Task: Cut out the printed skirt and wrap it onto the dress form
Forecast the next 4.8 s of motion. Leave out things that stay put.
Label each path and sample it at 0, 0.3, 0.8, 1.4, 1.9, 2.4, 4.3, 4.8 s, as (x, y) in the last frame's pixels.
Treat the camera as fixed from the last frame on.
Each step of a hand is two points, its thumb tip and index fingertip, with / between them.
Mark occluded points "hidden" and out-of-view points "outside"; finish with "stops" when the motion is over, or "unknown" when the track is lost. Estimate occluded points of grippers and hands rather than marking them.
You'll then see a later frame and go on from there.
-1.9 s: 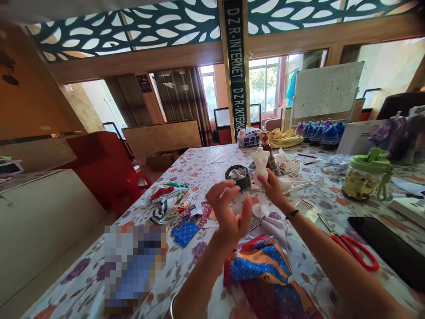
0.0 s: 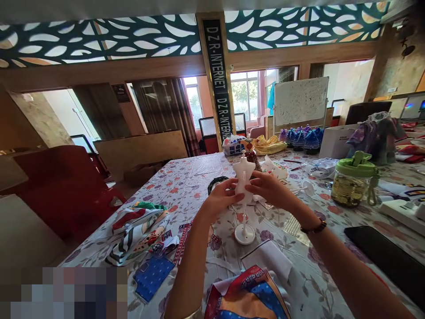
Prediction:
blue and orange printed skirt fabric: (247, 300) (247, 300) (247, 300) (247, 300) outside (258, 312) (170, 290) hidden
white fabric scrap: (271, 260) (271, 260) (271, 260) (271, 260) (271, 260) (271, 260) (271, 260) (270, 306)
left hand: (246, 196)/(244, 183) (243, 202)/(240, 190) (241, 201)/(237, 191) (235, 229)/(230, 215) (262, 298)/(261, 270) (251, 264)/(251, 256) (123, 162)/(130, 172) unknown
right hand: (245, 189)/(239, 181) (244, 193)/(237, 188) (242, 192)/(234, 190) (239, 200)/(237, 189) (245, 204)/(246, 191) (273, 216)/(282, 219) (269, 285)/(238, 262) (263, 278)/(258, 284)

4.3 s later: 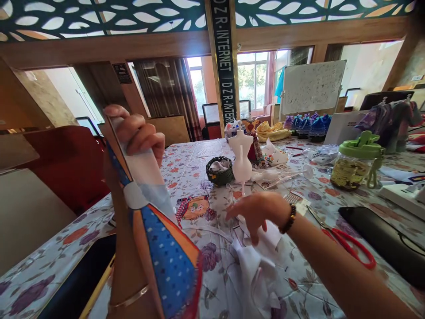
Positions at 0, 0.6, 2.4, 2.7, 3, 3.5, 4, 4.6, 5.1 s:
blue and orange printed skirt fabric: (159, 239) hidden hidden hidden hidden (197, 229) (201, 247) (216, 247) (236, 241)
white fabric scrap: (258, 261) (255, 267) hidden hidden (220, 166) stops
red-handled scissors: (337, 237) (337, 237) (337, 237) (337, 237) (337, 237) (329, 240) (319, 233) (262, 221) (268, 210)
right hand: (255, 248)/(229, 229) (251, 241)/(245, 245) unknown

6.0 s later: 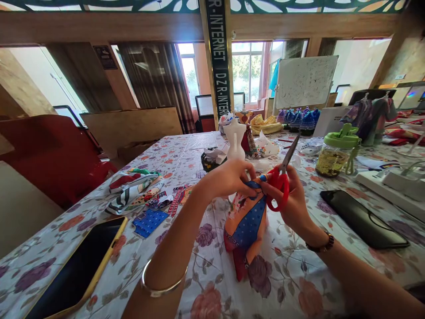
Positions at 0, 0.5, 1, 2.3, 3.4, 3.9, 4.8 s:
blue and orange printed skirt fabric: (246, 223) (232, 207) (232, 215) (202, 204) (223, 210) (233, 208) (224, 221)
red-handled scissors: (280, 177) (269, 185) (271, 183) (266, 202) (263, 201) (264, 199) (258, 206)
left hand: (257, 196)/(257, 185) (243, 178)/(241, 181) (246, 182)/(244, 180) (225, 154)/(226, 156) (230, 169)/(239, 177) (243, 180)/(242, 179) (228, 199)/(226, 193)
right hand: (263, 185)/(276, 170) (256, 194)/(265, 174) (255, 196)/(263, 177) (259, 211)/(259, 195) (264, 208)/(256, 199) (263, 200)/(261, 199) (251, 208)/(254, 218)

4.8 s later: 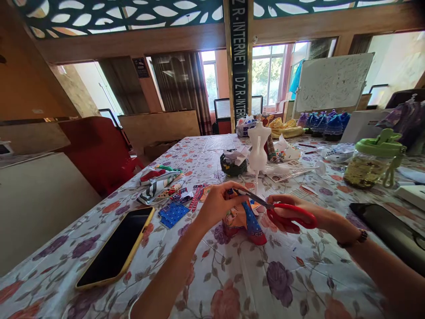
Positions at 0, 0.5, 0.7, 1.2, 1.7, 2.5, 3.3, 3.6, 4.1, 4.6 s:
blue and orange printed skirt fabric: (244, 220) (246, 222) (247, 222) (247, 224) (249, 226) stops
red-handled scissors: (276, 210) (277, 214) (277, 215) (283, 216) (285, 218) stops
left hand: (250, 199)/(247, 193) (253, 204)/(252, 195) (253, 204)/(251, 197) (253, 203)/(250, 201) (255, 208)/(253, 206) (256, 212)/(256, 212) stops
right hand: (273, 210)/(275, 221) (275, 219)/(276, 228) (275, 221)/(278, 227) (282, 225)/(285, 228) (286, 227)/(289, 229) (291, 228)/(294, 232) (296, 229)/(290, 235) (297, 227)/(283, 233) (297, 228)/(290, 236) (290, 227)/(285, 233)

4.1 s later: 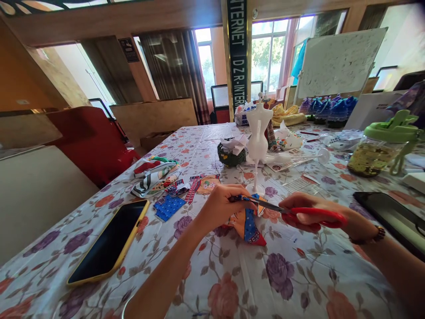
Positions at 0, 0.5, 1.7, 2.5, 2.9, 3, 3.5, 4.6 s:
left hand: (256, 206)/(255, 207) (255, 206)/(255, 207) (256, 202)/(254, 199) stops
right hand: (301, 222)/(292, 229) (293, 222)/(287, 227) (293, 222)/(290, 228) (302, 222)/(290, 227) (297, 220)/(294, 230) (294, 216)/(291, 229) (294, 220)/(296, 229) (303, 228)/(287, 227)

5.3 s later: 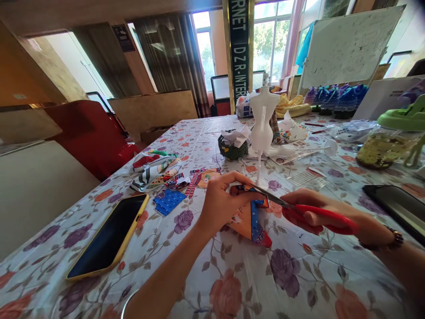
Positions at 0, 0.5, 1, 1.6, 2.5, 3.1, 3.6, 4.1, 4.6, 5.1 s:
left hand: (265, 197)/(253, 188) (258, 191)/(249, 180) (251, 182)/(246, 180) (254, 185)/(247, 178) (247, 182)/(243, 187) (245, 182)/(240, 188) (245, 181)/(241, 186) (246, 181)/(238, 190) stops
right hand: (307, 223)/(297, 225) (304, 213)/(296, 219) (304, 211)/(295, 218) (310, 215)/(288, 221) (302, 215)/(290, 221) (299, 216)/(297, 221) (302, 218)/(297, 221) (299, 218)/(299, 223) (299, 221)/(299, 222) (296, 221)/(302, 220)

